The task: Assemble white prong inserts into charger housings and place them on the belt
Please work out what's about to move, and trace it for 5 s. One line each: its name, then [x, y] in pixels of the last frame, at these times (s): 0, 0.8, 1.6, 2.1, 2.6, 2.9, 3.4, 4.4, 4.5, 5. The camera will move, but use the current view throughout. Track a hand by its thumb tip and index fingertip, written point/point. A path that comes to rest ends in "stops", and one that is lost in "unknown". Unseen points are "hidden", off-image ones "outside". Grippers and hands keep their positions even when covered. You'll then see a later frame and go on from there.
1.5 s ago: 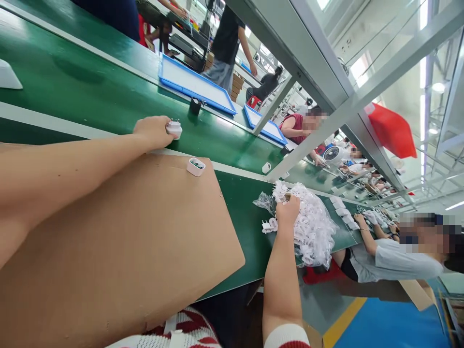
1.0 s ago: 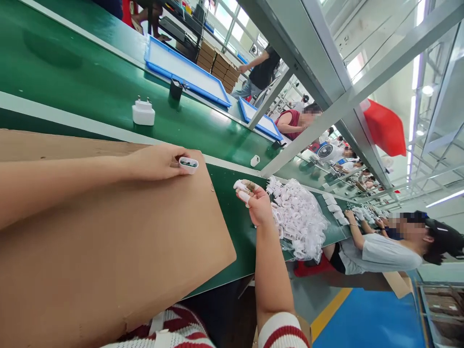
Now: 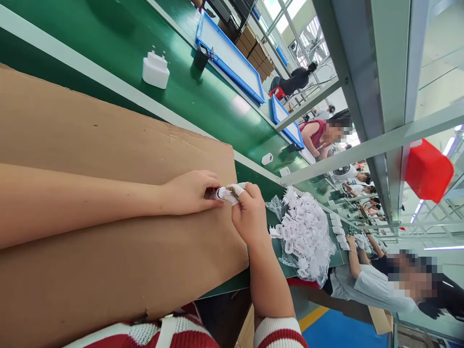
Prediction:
white charger housing: [215, 194] [229, 198] [208, 108] [172, 82] [83, 16] stops
white prong insert: [225, 193] [224, 187] [203, 100] [187, 87] [169, 72] stops
white charger housing: [268, 159] [268, 159] [268, 159] [268, 159] [268, 159] [230, 127] [230, 122] [221, 175] [217, 173] [209, 176]
white prong insert: hidden hidden hidden hidden hidden [284, 181] [264, 192] [236, 166] [226, 164] [213, 171]
left hand: [225, 201]/[212, 201] [227, 198]/[222, 189] [210, 115]/[198, 105] unknown
right hand: [238, 200]/[225, 190] [238, 204]/[245, 186] unknown

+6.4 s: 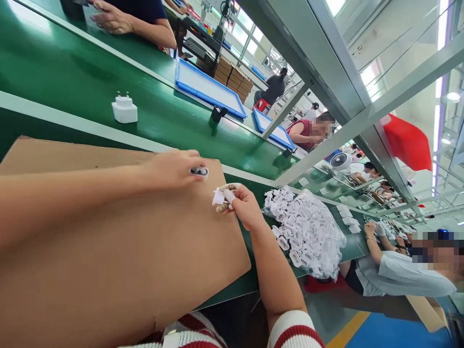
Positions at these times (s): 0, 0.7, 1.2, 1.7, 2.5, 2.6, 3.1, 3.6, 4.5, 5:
white charger housing: [199, 172] [206, 193] [208, 200] [211, 199] [210, 202] [210, 201] [206, 205] [206, 205] hidden hidden
white prong insert: [219, 197] [216, 197] [204, 194] [199, 193] [203, 198] [204, 197] [201, 192] [201, 190] hidden hidden
left hand: [202, 174]/[200, 171] [212, 199]/[206, 197] [213, 204]/[206, 205] [211, 205]/[204, 206] [208, 193]/[205, 201] [208, 192]/[205, 203] [202, 206]/[207, 204] [207, 191]/[208, 200] unknown
right hand: [218, 190]/[222, 189] [224, 206]/[218, 200] [219, 200]/[211, 192] [223, 200]/[209, 193] [224, 198]/[212, 197] [224, 199]/[211, 199] [220, 197]/[208, 195] [220, 196]/[206, 192] [265, 187]/[269, 182] [268, 199]/[270, 193]

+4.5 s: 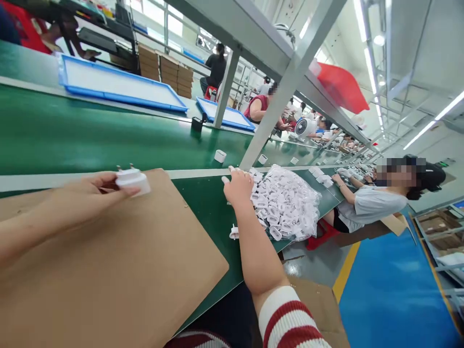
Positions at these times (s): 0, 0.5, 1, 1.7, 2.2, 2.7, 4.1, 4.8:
white charger housing: [220, 156] [220, 156] [220, 156] [186, 154] [154, 186] [121, 218] [125, 215] [41, 157]
white prong insert: hidden hidden [218, 182] [169, 198] [172, 190] [98, 215] [121, 205] [31, 145]
right hand: [224, 177]/[228, 170] [234, 188]/[235, 181] [222, 190]/[220, 188] [185, 198]/[187, 192] [183, 192]/[186, 185] [180, 210]/[157, 206] [187, 198]/[184, 182] [183, 209]/[178, 203]

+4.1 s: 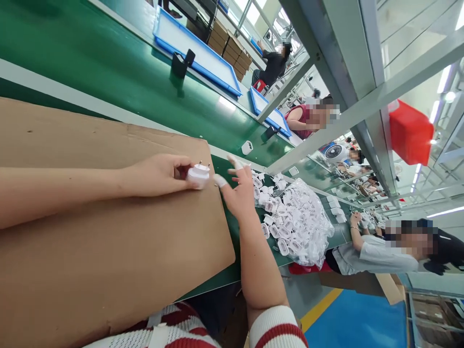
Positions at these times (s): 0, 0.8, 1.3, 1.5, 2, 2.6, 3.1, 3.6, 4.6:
white charger housing: [197, 179] [159, 99] [159, 99] [159, 99] [159, 99] [159, 99] hidden hidden hidden
white prong insert: [201, 170] [160, 87] [160, 87] [160, 87] [160, 87] [160, 87] hidden hidden hidden
white charger housing: [247, 147] [247, 147] [239, 144] [213, 179] [179, 180] [181, 182] [198, 186] [198, 188] hidden
white prong insert: hidden [217, 182] [242, 174] [233, 175] [189, 179] [192, 181] [200, 181] [201, 182] hidden
white prong insert: hidden hidden hidden hidden hidden hidden hidden [234, 179] [189, 191]
left hand: [207, 183]/[201, 174] [217, 135]/[220, 116] [224, 145]/[229, 134] [202, 183]/[211, 169] [198, 191]/[190, 189] [199, 191]/[185, 189] [200, 195]/[198, 182] [197, 194]/[199, 185] unknown
right hand: [221, 179]/[224, 163] [214, 188]/[212, 180] [229, 167]/[231, 167] [225, 171]/[226, 169] [209, 188]/[196, 177] [207, 188]/[192, 183] [236, 166]/[245, 156] [232, 184]/[234, 172] [192, 199]/[184, 192]

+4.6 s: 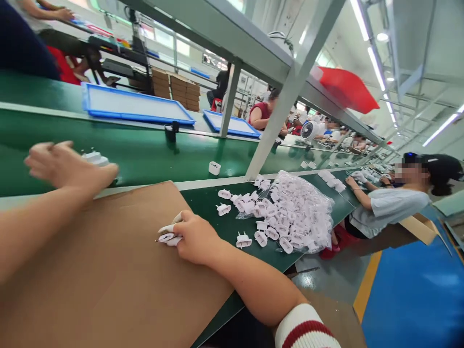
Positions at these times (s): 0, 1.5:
white charger housing: [215, 168] [139, 243]
right hand: [173, 244]/[162, 241] [180, 229]/[165, 226]

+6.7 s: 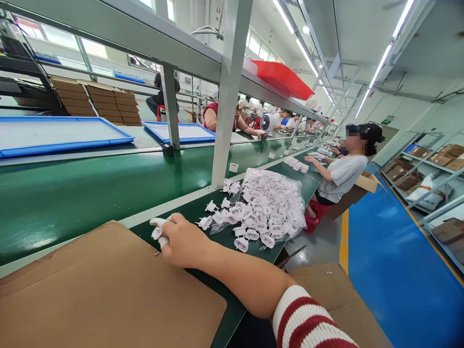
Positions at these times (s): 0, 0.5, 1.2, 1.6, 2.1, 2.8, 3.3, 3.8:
white charger housing: [233, 167] [233, 167] [233, 167] [233, 167] [233, 167] [191, 191] [121, 231] [122, 277]
white prong insert: [157, 232] [168, 214] [165, 216] [156, 225] [117, 285] [129, 297] [136, 263] [142, 249]
right hand: [161, 243]/[151, 227] [167, 214]/[171, 202] [149, 220]/[164, 204] [126, 248]/[152, 216] [126, 292]/[134, 284] [141, 288]/[129, 298] [147, 260]/[133, 258] [134, 248]/[137, 240]

